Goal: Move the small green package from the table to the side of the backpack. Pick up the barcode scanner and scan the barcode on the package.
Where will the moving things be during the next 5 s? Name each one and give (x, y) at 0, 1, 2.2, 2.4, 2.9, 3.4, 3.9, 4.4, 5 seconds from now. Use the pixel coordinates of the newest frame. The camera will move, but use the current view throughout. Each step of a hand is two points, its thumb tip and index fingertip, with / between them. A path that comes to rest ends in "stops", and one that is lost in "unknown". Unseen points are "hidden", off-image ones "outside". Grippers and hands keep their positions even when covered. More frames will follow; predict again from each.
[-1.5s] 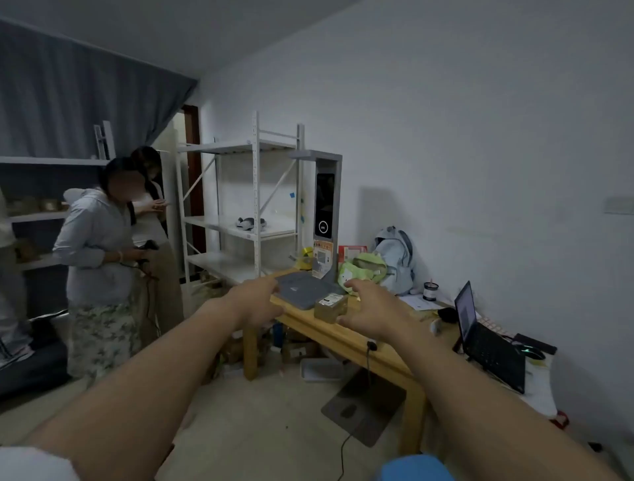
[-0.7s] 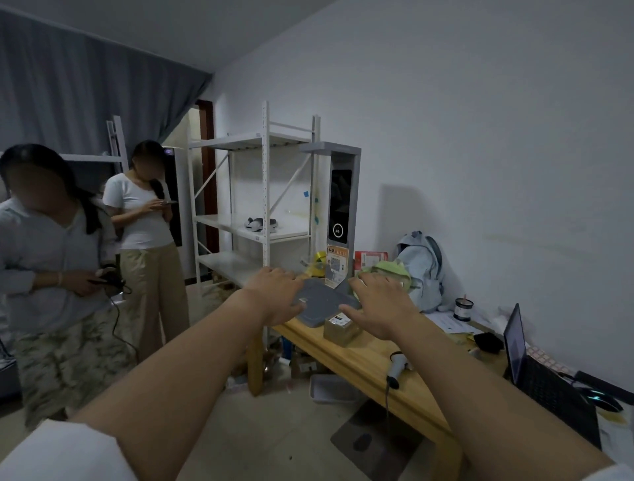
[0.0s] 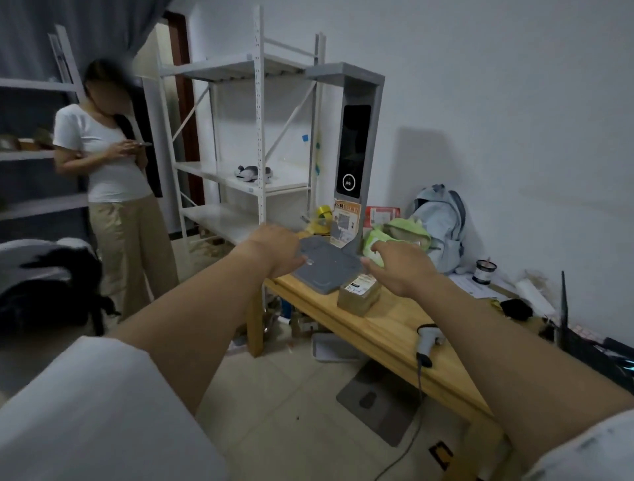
gray and black barcode scanner: (427, 343) (427, 343) (427, 343) (427, 343) (427, 343) (427, 343) (427, 343) (429, 341) (399, 286)
left hand: (310, 254)/(292, 248) (323, 204)/(311, 206) (393, 202)/(386, 206) (400, 208)/(391, 211) (410, 215)/(402, 217) (386, 248)/(377, 245) (367, 266)/(364, 268) (355, 280)/(359, 276) (350, 285)/(363, 275)
right hand: (361, 256)/(375, 248) (364, 217)/(372, 215) (414, 213)/(420, 214) (420, 218)/(425, 221) (431, 229)/(436, 232) (435, 271)/(439, 275) (432, 319)/(444, 328) (420, 339)/(431, 347) (399, 284)/(394, 292)

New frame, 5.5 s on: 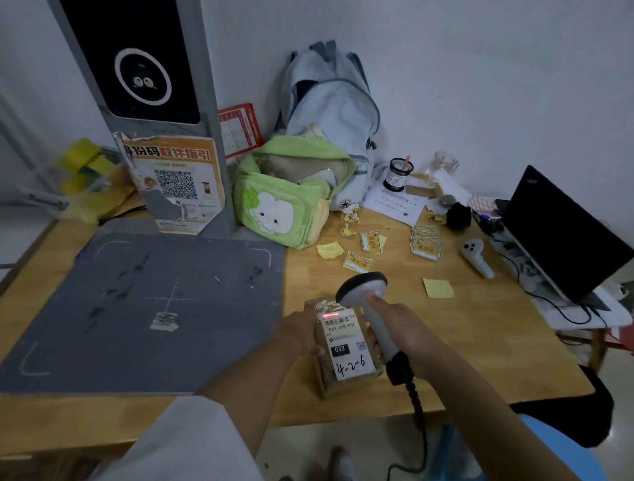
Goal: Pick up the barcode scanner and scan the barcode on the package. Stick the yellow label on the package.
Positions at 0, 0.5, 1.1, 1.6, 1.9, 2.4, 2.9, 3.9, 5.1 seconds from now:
small brown cardboard package: (346, 346) (345, 347) (344, 343) (344, 340) (345, 340) (341, 328) stops
gray and black barcode scanner: (373, 315) (368, 317) (401, 317) (430, 347) (427, 350) (432, 344) stops
yellow printed label: (358, 263) (358, 263) (358, 263) (358, 263) (358, 263) (358, 263) (358, 263) (358, 263) (366, 232)
left hand: (322, 356)/(315, 305) (323, 357)/(315, 304) (325, 358)/(318, 299) (322, 355)/(315, 300) (325, 355)/(315, 300) (324, 278)/(317, 276) (328, 240)/(331, 241) (350, 250)/(347, 257) (361, 235)/(361, 237)
right hand: (367, 291)/(358, 324) (361, 293)/(354, 326) (387, 311)/(392, 323) (421, 348)/(433, 356) (413, 350)/(430, 356) (408, 266)/(407, 265) (416, 240)/(409, 239) (385, 248)/(383, 253) (366, 230)/(368, 237)

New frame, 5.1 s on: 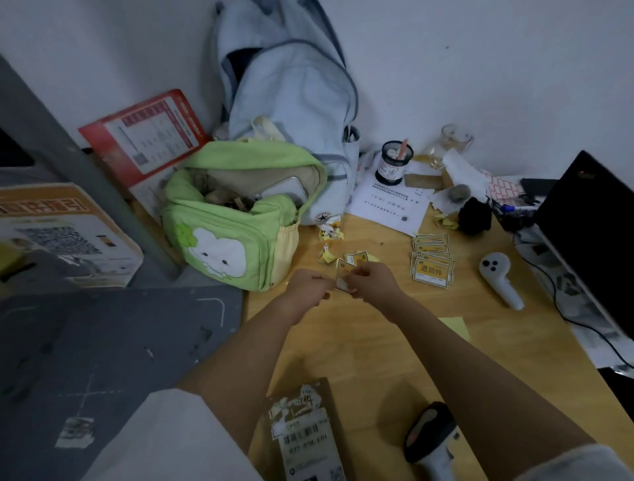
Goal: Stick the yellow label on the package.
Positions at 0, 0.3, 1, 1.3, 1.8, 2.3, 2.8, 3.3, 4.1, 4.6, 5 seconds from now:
yellow printed label: (344, 277) (328, 269) (314, 346) (344, 301) (360, 284) (375, 269) (336, 229) (317, 260) (299, 394) (299, 398) (301, 400)
pale yellow label backing paper: hidden hidden hidden (332, 232) (288, 230) (335, 245) (333, 255) stops
left hand: (336, 283)/(337, 287) (324, 297)/(331, 292) (316, 366)/(312, 374) (306, 331)/(292, 326) (285, 295)/(268, 262) (353, 297)/(364, 309) (302, 248)/(288, 259) (281, 298)/(274, 287) (280, 404)/(277, 420) (283, 404)/(282, 414) (284, 403)/(275, 410)
right hand: (343, 275)/(347, 285) (319, 285)/(336, 286) (334, 351)/(330, 371) (358, 312)/(359, 321) (444, 272)/(429, 294) (397, 295)/(381, 300) (404, 254)/(406, 228) (361, 263)/(358, 262) (314, 390)/(318, 399) (314, 392)/(320, 390) (310, 396)/(334, 392)

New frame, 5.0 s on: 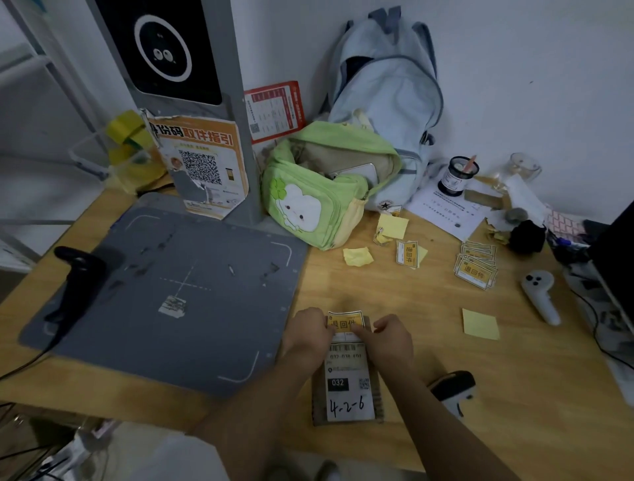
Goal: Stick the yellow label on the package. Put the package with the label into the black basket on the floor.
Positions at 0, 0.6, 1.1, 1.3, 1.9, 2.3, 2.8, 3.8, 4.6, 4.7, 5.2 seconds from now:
small brown cardboard package: (347, 372) (351, 373) (451, 305) (589, 242) outside hidden hidden hidden hidden hidden hidden
yellow printed label: (345, 326) (343, 326) (417, 234) (519, 164) outside hidden hidden hidden hidden hidden hidden
left hand: (332, 322)/(323, 327) (332, 321)/(318, 335) (397, 237)/(388, 242) (487, 168)/(468, 177) outside unknown
right hand: (354, 324)/(373, 328) (363, 324)/(357, 349) (433, 240)/(418, 258) (547, 172)/(520, 195) outside unknown

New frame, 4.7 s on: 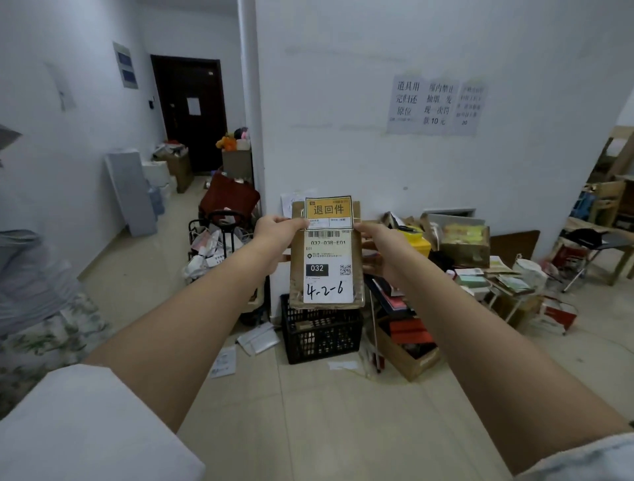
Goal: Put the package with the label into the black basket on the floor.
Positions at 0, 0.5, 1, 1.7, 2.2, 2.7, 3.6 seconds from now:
small brown cardboard package: (327, 255) (332, 216) (340, 193) (321, 193) (311, 213) (308, 244) (308, 285)
yellow printed label: (329, 212) (331, 186) (337, 172) (321, 179) (311, 203) (306, 237) (307, 279)
left hand: (310, 218)/(299, 222) (318, 191)/(311, 193) (330, 176)/(323, 178) (313, 181)/(310, 184) (306, 206)/(305, 207) (303, 237)/(305, 238) (303, 280)/(307, 281)
right hand: (353, 227)/(352, 237) (348, 196)/(345, 204) (347, 182)/(348, 185) (325, 185)/(326, 188) (317, 209)/(316, 212) (314, 242)/(312, 245) (310, 285)/(311, 286)

